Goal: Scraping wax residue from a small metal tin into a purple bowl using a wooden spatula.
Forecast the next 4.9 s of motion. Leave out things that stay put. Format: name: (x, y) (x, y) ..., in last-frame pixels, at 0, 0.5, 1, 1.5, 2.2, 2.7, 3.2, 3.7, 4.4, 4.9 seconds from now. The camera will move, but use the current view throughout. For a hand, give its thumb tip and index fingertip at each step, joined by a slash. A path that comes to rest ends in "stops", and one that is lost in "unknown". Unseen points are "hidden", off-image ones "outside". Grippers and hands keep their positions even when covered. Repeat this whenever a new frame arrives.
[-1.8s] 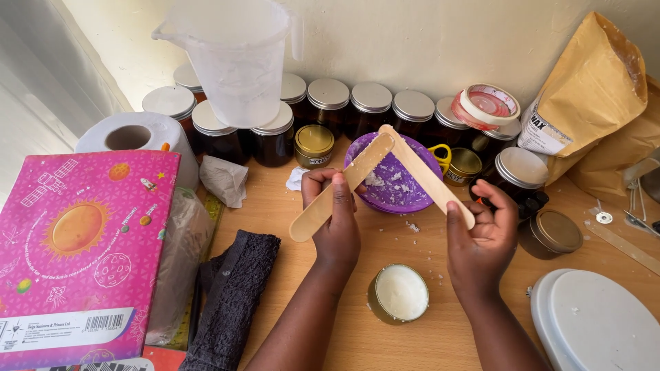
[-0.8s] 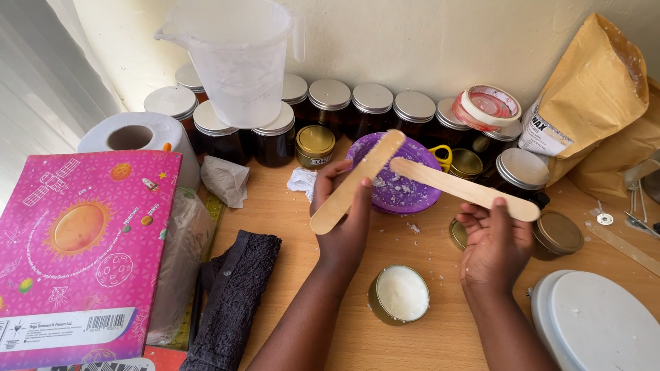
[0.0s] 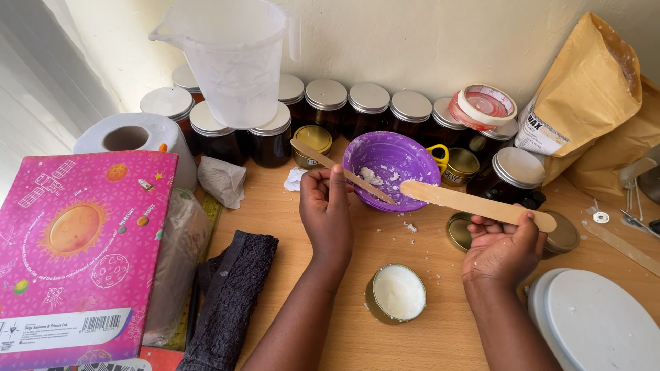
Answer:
wooden spatula: (477, 206) (460, 220) (478, 241) (466, 221) (463, 215) (509, 196) (493, 213) (487, 229) (471, 236) (469, 235)
small gold tin of white wax: (396, 294) (396, 294) (397, 294) (408, 263) (410, 244) (413, 253) (420, 264) stops
left hand: (335, 170)/(337, 177) (338, 177)/(340, 205) (382, 326)/(428, 264) (407, 295)/(412, 233) (411, 280)/(409, 220) (416, 292)/(420, 235) (418, 300)/(429, 244) stops
right hand: (526, 216)/(516, 210) (512, 210)/(500, 203) (511, 211)/(497, 199) (509, 208)/(497, 196) (521, 202)/(509, 194) (580, 166)/(540, 159) (535, 172)/(529, 156) (561, 203)/(516, 208) (548, 211)/(506, 219) (554, 197)/(513, 208)

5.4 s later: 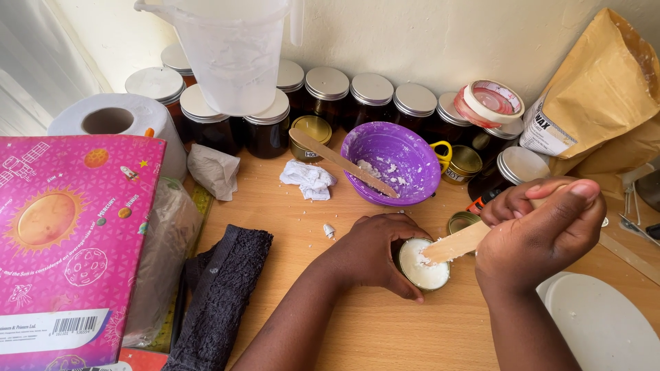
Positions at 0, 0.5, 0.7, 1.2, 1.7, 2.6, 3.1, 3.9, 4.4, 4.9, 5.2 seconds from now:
wooden spatula: (486, 231) (482, 230) (483, 229) (478, 231) (522, 227) (478, 236) (493, 226) (517, 222) (495, 236) (500, 227) (496, 224)
left hand: (419, 304)/(434, 246) (419, 304)/(435, 248) (420, 305)/(434, 248) (418, 303)/(436, 245) (409, 296)/(432, 221) (415, 298)/(429, 243) (416, 298)/(432, 244) (419, 300)/(425, 231) (417, 297)/(428, 240) stops
right hand: (593, 186)/(543, 199) (589, 180)/(543, 196) (583, 180)/(541, 196) (544, 186)/(530, 197) (643, 185)/(582, 204) (570, 214)/(520, 221) (595, 187)/(549, 200) (628, 186)/(565, 205) (579, 228)/(527, 234) (606, 200)/(549, 207) (594, 190)/(546, 205)

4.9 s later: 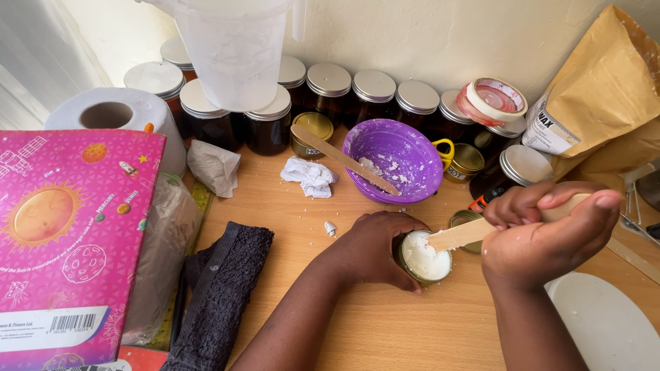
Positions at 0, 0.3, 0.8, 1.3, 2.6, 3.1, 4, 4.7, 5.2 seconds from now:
left hand: (418, 294)/(432, 239) (417, 295)/(432, 241) (411, 292)/(433, 214) (420, 298)/(431, 237) (411, 296)/(435, 220) (419, 300)/(432, 238) (420, 299)/(435, 242) (412, 293)/(433, 220) (420, 301)/(433, 242)
right hand: (614, 197)/(555, 204) (601, 187)/(551, 202) (634, 190)/(565, 206) (595, 226)/(534, 232) (609, 175)/(556, 199) (605, 204)/(543, 221) (608, 185)/(549, 203) (623, 182)/(553, 209) (605, 217)/(542, 230)

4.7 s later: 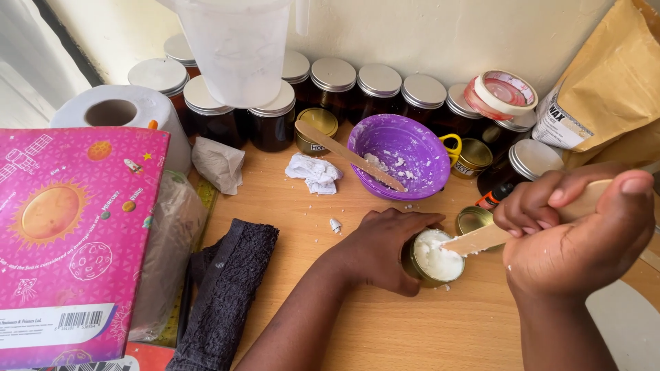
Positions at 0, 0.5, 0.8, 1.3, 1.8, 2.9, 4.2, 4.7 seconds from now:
wooden spatula: (526, 224) (513, 230) (507, 230) (503, 216) (523, 226) (516, 226) (508, 220) (513, 225)
left hand: (417, 292)/(439, 218) (426, 300)/(438, 239) (425, 299)/(439, 238) (423, 302)/(438, 242) (423, 305)/(439, 246) (411, 299)/(449, 233) (422, 310)/(447, 246) (428, 305)/(431, 241)
right hand: (639, 178)/(564, 206) (619, 215)/(551, 228) (604, 213)/(543, 230) (591, 159)/(544, 190) (612, 167)/(557, 182) (598, 167)/(544, 189) (594, 167)/(545, 190) (587, 170)/(538, 196)

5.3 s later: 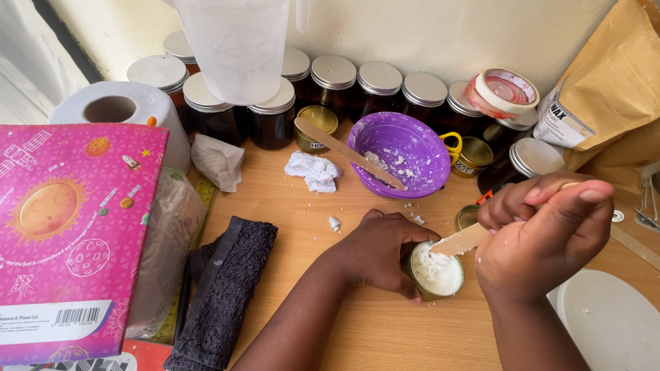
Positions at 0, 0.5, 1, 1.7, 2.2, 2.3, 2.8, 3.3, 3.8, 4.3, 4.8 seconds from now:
wooden spatula: (501, 225) (518, 214) (515, 223) (517, 226) (506, 225) (503, 228) (500, 222) (522, 221) (514, 224) stops
left hand: (414, 306)/(445, 250) (406, 294)/(450, 237) (417, 302)/(439, 238) (423, 309)/(434, 248) (418, 319)/(432, 270) (416, 321)/(430, 273) (417, 317)/(438, 260) (422, 311)/(442, 244) (426, 311)/(434, 248) (425, 310)/(439, 248) (417, 321)/(433, 273)
right hand: (608, 192)/(545, 202) (624, 161)/(556, 186) (571, 153)/(543, 179) (575, 175)/(558, 178) (554, 176)/(537, 179) (551, 180)/(532, 183) (554, 169)/(519, 187) (579, 151)/(549, 173) (575, 176)/(537, 197) (568, 171)/(531, 198) (593, 180)/(546, 204)

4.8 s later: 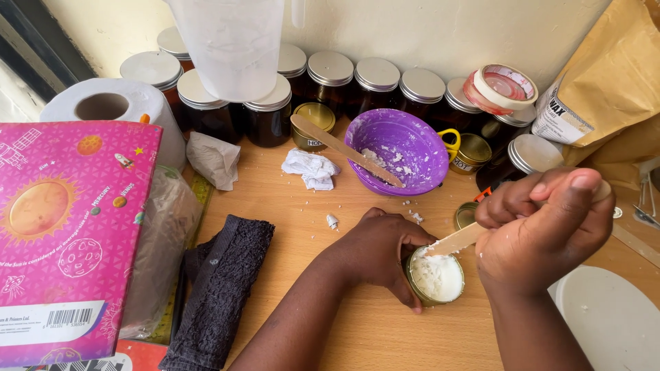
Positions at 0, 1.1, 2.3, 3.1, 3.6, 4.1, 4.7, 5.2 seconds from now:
wooden spatula: (510, 222) (522, 223) (493, 227) (538, 186) (541, 169) (518, 196) (529, 173) (490, 183)
small gold tin of white wax: (435, 275) (433, 265) (433, 270) (431, 219) (422, 149) (417, 146) (414, 135) (416, 130)
left hand: (415, 318)/(432, 270) (421, 310)/(437, 248) (422, 312)/(433, 260) (432, 247)/(428, 182) (391, 152)/(432, 109) (392, 138)/(439, 117) (384, 137)/(427, 111) (386, 139)/(425, 104)
right hand: (594, 174)/(546, 199) (592, 180)/(551, 198) (523, 190)/(519, 223) (562, 151)/(541, 176) (559, 140)/(526, 155) (517, 169)/(492, 186) (542, 154)/(511, 167) (490, 163)/(473, 177)

